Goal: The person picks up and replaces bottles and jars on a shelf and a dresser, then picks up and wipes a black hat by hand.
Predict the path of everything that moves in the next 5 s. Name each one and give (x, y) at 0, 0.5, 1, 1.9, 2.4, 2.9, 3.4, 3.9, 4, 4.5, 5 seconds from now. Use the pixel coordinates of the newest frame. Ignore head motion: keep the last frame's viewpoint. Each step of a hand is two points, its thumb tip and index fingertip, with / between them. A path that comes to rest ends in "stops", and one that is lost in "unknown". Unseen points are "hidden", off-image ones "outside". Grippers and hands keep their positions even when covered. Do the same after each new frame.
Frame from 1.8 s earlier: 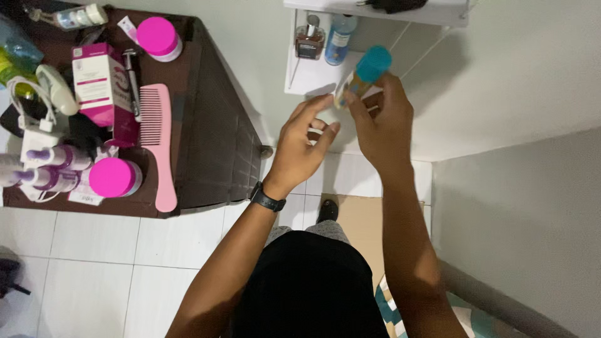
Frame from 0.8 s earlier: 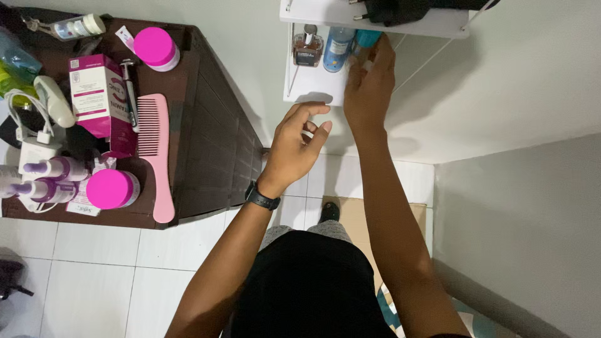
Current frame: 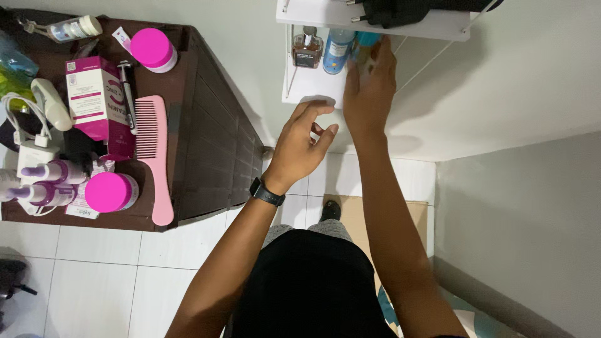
yellow bottle with teal cap: (362, 50) (361, 50) (361, 50) hidden hidden hidden (358, 56) (354, 63) stops
left hand: (334, 130)/(331, 110) (337, 126)/(342, 91) (318, 125)/(317, 120) (320, 118)/(318, 111) (326, 126)/(325, 102) (328, 126)/(325, 103) (330, 121)/(327, 94) (334, 120)/(328, 86) stops
right hand: (352, 61)/(385, 31) (348, 104)/(372, 76) (351, 79)/(382, 51) (336, 38)/(348, 51) (336, 35)/(344, 43) (334, 34)/(343, 48) (346, 79)/(380, 42) (343, 68)/(368, 51) (345, 69)/(369, 50) (344, 73)/(374, 43) (348, 102)/(382, 64)

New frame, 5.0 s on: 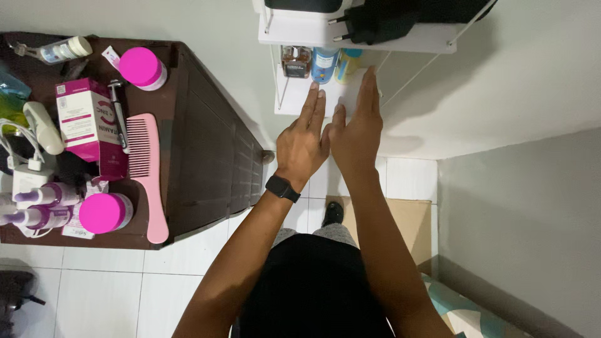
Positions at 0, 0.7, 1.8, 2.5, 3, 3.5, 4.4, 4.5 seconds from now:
yellow-green bottle with white cap: (9, 111) (9, 111) outside outside outside outside outside outside
left hand: (326, 128)/(320, 93) (249, 155)/(239, 122) outside outside outside outside (26, 171)/outside (44, 179)/outside
right hand: (341, 108)/(373, 70) (273, 129)/(265, 119) outside outside outside outside outside outside

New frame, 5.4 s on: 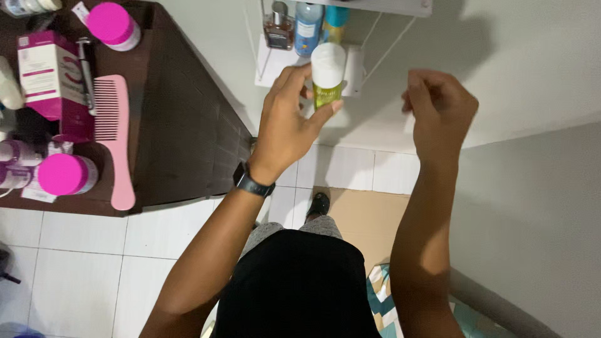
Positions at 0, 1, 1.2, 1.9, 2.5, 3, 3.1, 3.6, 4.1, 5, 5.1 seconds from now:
yellow-green bottle with white cap: (328, 77) (353, 23) (352, 21) (352, 22) (356, 25) (357, 32) (357, 33) (359, 36) (359, 35) (364, 36) (365, 37)
left hand: (338, 107)/(322, 68) (335, 52)/(332, 11) (326, 57)/(333, 15) (331, 56)/(336, 15) (335, 69)/(340, 42) (337, 78)/(346, 51) (337, 78)/(346, 53) (339, 77)/(347, 53) (341, 77)/(348, 56) (346, 78)/(349, 53) (347, 78)/(349, 53)
right hand: (413, 78)/(410, 78) (351, 41)/(354, 19) (349, 37)/(356, 18) (348, 36)/(354, 18) (353, 47)/(367, 39) (351, 59)/(367, 53) (351, 62)/(367, 55) (352, 63)/(368, 59) (354, 65)/(366, 60) stops

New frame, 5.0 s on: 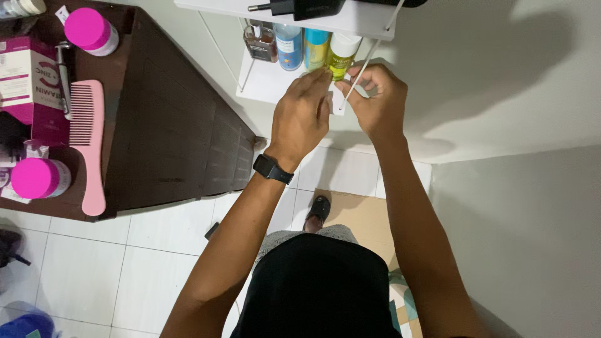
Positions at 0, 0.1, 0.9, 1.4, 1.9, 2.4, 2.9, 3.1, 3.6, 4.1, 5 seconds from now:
yellow-green bottle with white cap: (341, 56) (342, 58) (349, 83) stops
small jar with pink lid: (39, 178) (39, 178) (39, 178) (39, 178) (39, 178) (66, 198) (64, 229) (84, 202) (74, 182) (82, 200) (88, 199)
small jar with pink lid: (90, 32) (90, 32) (90, 32) (90, 32) (90, 32) (90, 32) (90, 32) (90, 32) (90, 32) (110, 51) (78, 220)
left hand: (324, 98)/(328, 71) (326, 98)/(328, 71) (328, 101)/(330, 75) (303, 125)/(308, 103) (83, 216)/(62, 202) (33, 245)/outside outside/(43, 223) (39, 208)/(89, 201) (52, 238)/outside (83, 220)/(20, 210) (60, 236)/(64, 204)
right hand: (338, 83)/(353, 79) (339, 84)/(351, 78) (343, 84)/(358, 86) (386, 112)/(394, 117) (150, 188)/(142, 179) (62, 219)/(32, 175) (33, 265)/(27, 216) (9, 245)/(18, 205) (17, 201)/(27, 166) (111, 68)/(88, 23) (82, 216)/(78, 185)

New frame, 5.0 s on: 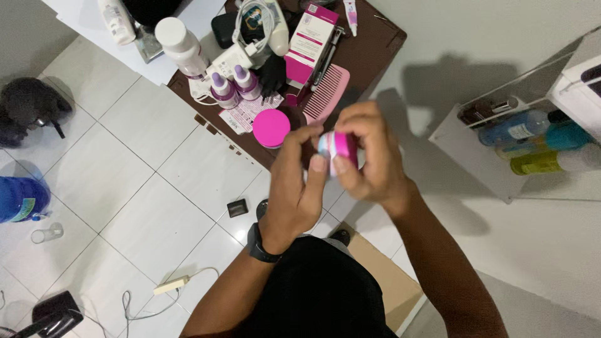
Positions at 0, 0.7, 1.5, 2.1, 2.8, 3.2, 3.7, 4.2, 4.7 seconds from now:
small jar with pink lid: (337, 153) (367, 136) (422, 164) (479, 178) (487, 146) (483, 141) stops
left hand: (319, 157)/(316, 133) (349, 130)/(359, 134) (404, 136)/(423, 163) (470, 158)/(464, 168) (438, 160)/(469, 125) (439, 160)/(470, 126) (443, 157)/(474, 126) (452, 158)/(477, 127) (450, 157)/(475, 124)
right hand: (339, 151)/(345, 126) (368, 134)/(371, 132) (412, 184)/(440, 157) (458, 201)/(493, 173) (462, 159)/(496, 145) (455, 154)/(490, 139) (452, 153)/(490, 139) (455, 159)/(494, 143) (458, 157)/(494, 142)

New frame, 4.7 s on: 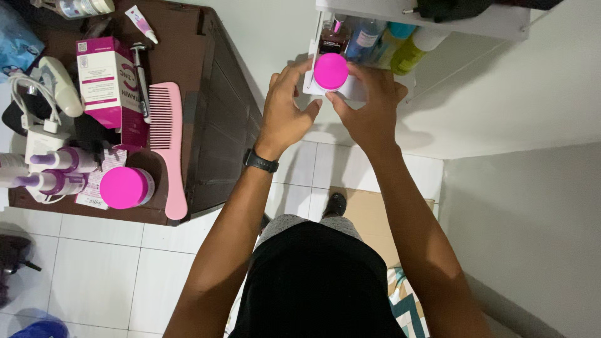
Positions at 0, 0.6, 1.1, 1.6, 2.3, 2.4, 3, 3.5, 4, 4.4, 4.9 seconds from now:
small jar with pink lid: (127, 188) (127, 188) (127, 188) (127, 188) (127, 188) (127, 188) (151, 163) (156, 162) (183, 153) (244, 131) (343, 97)
left hand: (319, 104)/(316, 61) (320, 106)/(317, 65) (320, 106)/(316, 66) (319, 108)/(313, 62) (301, 138)/(285, 84) (286, 159)/(267, 105) (110, 209)/(86, 196) (122, 212)/(88, 189) (154, 185)/(137, 152) (247, 153)/(222, 114) (319, 113)/(313, 79)
right hand: (329, 98)/(348, 67) (330, 102)/(349, 70) (330, 102)/(349, 71) (332, 103)/(351, 71) (323, 109)/(346, 112) (301, 117)/(323, 120) (148, 198)/(112, 159) (142, 195)/(109, 160) (161, 189)/(140, 151) (235, 164)/(242, 119) (331, 127)/(353, 93)

